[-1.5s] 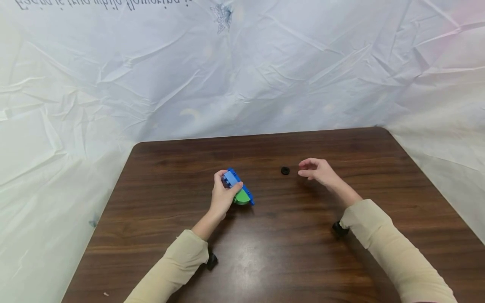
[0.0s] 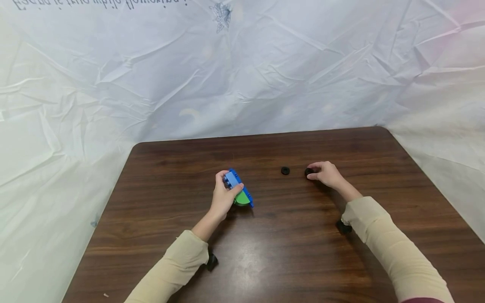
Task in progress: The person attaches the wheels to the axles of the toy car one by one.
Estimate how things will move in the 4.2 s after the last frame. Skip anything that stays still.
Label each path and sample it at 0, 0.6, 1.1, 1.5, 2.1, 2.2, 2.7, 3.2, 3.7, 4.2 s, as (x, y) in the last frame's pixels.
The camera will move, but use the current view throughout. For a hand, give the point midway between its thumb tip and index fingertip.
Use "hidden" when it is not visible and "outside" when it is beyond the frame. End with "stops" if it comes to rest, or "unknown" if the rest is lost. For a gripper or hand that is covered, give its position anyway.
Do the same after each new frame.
black toy wheel: (309, 173) (302, 169) (288, 173) (273, 180) (263, 190) (262, 192) (256, 195) (254, 196) (254, 197) (254, 201)
right hand: (311, 172) (303, 169) (287, 174) (274, 183) (263, 194) (262, 195) (256, 197) (255, 199) stops

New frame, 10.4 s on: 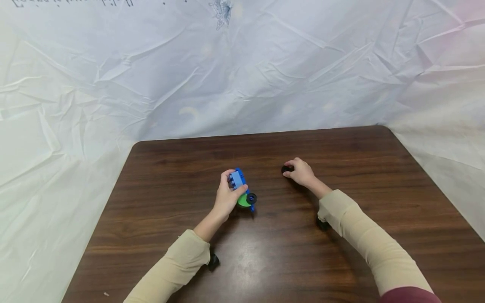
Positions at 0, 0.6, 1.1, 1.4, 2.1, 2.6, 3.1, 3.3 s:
black toy wheel: (286, 169) (287, 171) (286, 173) (282, 173) (270, 175) (259, 176) (254, 178) (253, 179)
left hand: (242, 179) (242, 179) (243, 180) (243, 180) (246, 181) (249, 182) stops
right hand: (286, 169) (286, 170) (286, 172) (282, 173) (269, 176) (258, 178) (253, 180) (252, 181)

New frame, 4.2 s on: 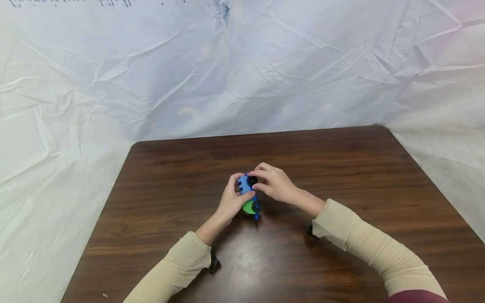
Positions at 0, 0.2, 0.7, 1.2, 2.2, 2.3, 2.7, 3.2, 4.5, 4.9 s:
black toy wheel: (257, 206) (257, 206) (256, 207) (254, 210) (252, 209) (252, 209) (252, 209) (254, 207) (251, 214) (251, 215)

